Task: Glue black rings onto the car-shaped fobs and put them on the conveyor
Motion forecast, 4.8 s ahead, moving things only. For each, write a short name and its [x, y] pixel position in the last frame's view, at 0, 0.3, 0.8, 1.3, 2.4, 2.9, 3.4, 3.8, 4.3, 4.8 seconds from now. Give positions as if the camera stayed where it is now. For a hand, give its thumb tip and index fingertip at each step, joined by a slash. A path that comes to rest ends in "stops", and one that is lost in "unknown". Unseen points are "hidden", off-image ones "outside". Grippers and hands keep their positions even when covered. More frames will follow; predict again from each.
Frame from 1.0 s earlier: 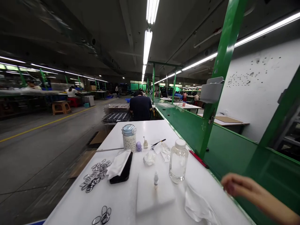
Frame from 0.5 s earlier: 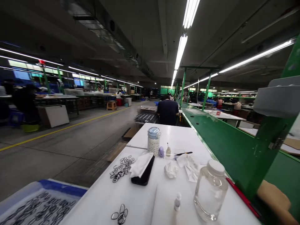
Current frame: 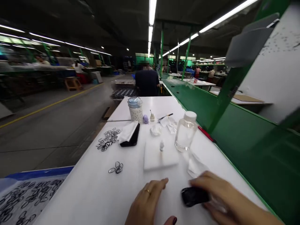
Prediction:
black car-shaped fob: [195, 196] [172, 207] [177, 211] [183, 207] [183, 198] [182, 198] [182, 197] [182, 198] [181, 206] [178, 200]
glue syringe: [162, 148] [162, 148] [168, 144] [162, 153] [213, 184] [216, 186] [216, 188] [209, 190] [155, 146] [155, 146]
white wiping cloth: [197, 167] [197, 167] [197, 167] [197, 167] [197, 167] [197, 167] [197, 167] [197, 167] [197, 167] [205, 174]
left hand: [163, 215]/[168, 183] [166, 217]/[172, 198] outside/[184, 194] outside/[184, 191] [193, 208]/[184, 189] [193, 208]/[184, 190] [191, 207]/[183, 189] [191, 208]/[184, 189] outside/[182, 190] [175, 208]/[174, 189]
right hand: [210, 205]/[192, 186] [170, 162]/[169, 157] [163, 143]/[164, 152] [158, 152]/[155, 162] [235, 172]/[215, 199] [242, 177]/[216, 200] [244, 180]/[217, 205] [248, 186]/[219, 212] [202, 142]/[191, 144] [205, 155]/[206, 163]

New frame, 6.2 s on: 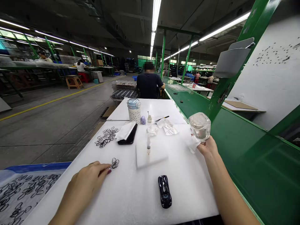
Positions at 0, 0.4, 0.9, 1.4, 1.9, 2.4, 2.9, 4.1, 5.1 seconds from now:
white wiping cloth: [192, 144] [193, 145] [192, 146] [192, 144] [188, 124] [193, 161] [197, 167] [178, 203] [184, 196]
clear bottle with white cap: [200, 127] [203, 127] [199, 128] [200, 129] [181, 135] stops
small black ring: [112, 166] [112, 165] [143, 151] [163, 189] [156, 195] [154, 191] [156, 193] [161, 201] [157, 195]
left hand: [107, 166]/[111, 168] [113, 164]/[113, 165] [149, 151]/[144, 155] [160, 187]/[158, 188] [155, 194]/[156, 190] [154, 189]/[157, 187] [154, 189]/[158, 188] [161, 199]/[162, 196] [156, 196]/[155, 188]
right hand: [204, 125]/[197, 126] [207, 128]/[198, 127] [201, 131]/[197, 127] [207, 130]/[201, 129] [186, 122]/[187, 117] [200, 154]/[202, 162] [202, 154]/[198, 163] [162, 199]/[159, 204] [181, 185]/[179, 184]

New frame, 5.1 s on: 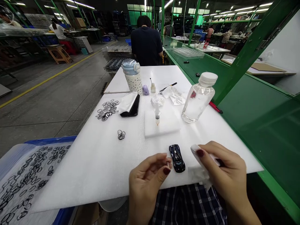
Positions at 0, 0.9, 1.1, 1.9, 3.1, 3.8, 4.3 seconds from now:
white wiping cloth: [199, 164] [195, 162] [195, 162] [190, 162] [187, 160] [206, 137] [211, 130]
left hand: [168, 166]/[165, 158] [175, 162]/[176, 151] [174, 162]/[176, 150] [179, 167]/[179, 146] [179, 166]/[180, 146] [180, 168]/[179, 146] [181, 171]/[175, 142]
right hand: [196, 154]/[193, 154] [187, 158]/[183, 161] [186, 158]/[184, 160] [193, 166]/[189, 160] [191, 164]/[185, 159] [213, 140]/[209, 130] [186, 156]/[181, 144]

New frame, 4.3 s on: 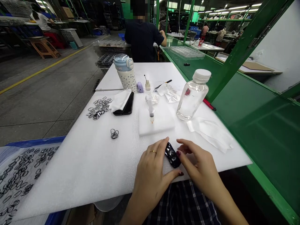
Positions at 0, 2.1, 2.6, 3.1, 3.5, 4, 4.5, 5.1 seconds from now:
black car-shaped fob: hidden hidden hidden hidden [157, 163] [164, 162] [166, 156] [164, 156]
glue syringe: [151, 111] [151, 111] [151, 111] [151, 111] [151, 111] [154, 109] [182, 135] [196, 141]

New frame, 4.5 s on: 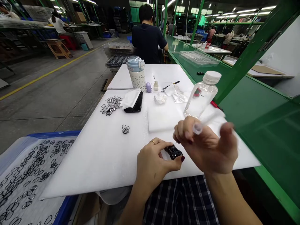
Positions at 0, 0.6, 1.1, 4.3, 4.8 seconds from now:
glue syringe: [196, 129] [207, 136] [206, 140] [166, 108] [166, 108]
small black ring: hidden hidden hidden [120, 136] [126, 158]
left hand: [179, 158]/[175, 147] [178, 158]/[175, 149] [179, 157]/[176, 149] [119, 136]/[120, 142] [123, 160]/[128, 161]
right hand: [220, 122]/[192, 140] [232, 122]/[204, 151] [230, 125]/[205, 154] unknown

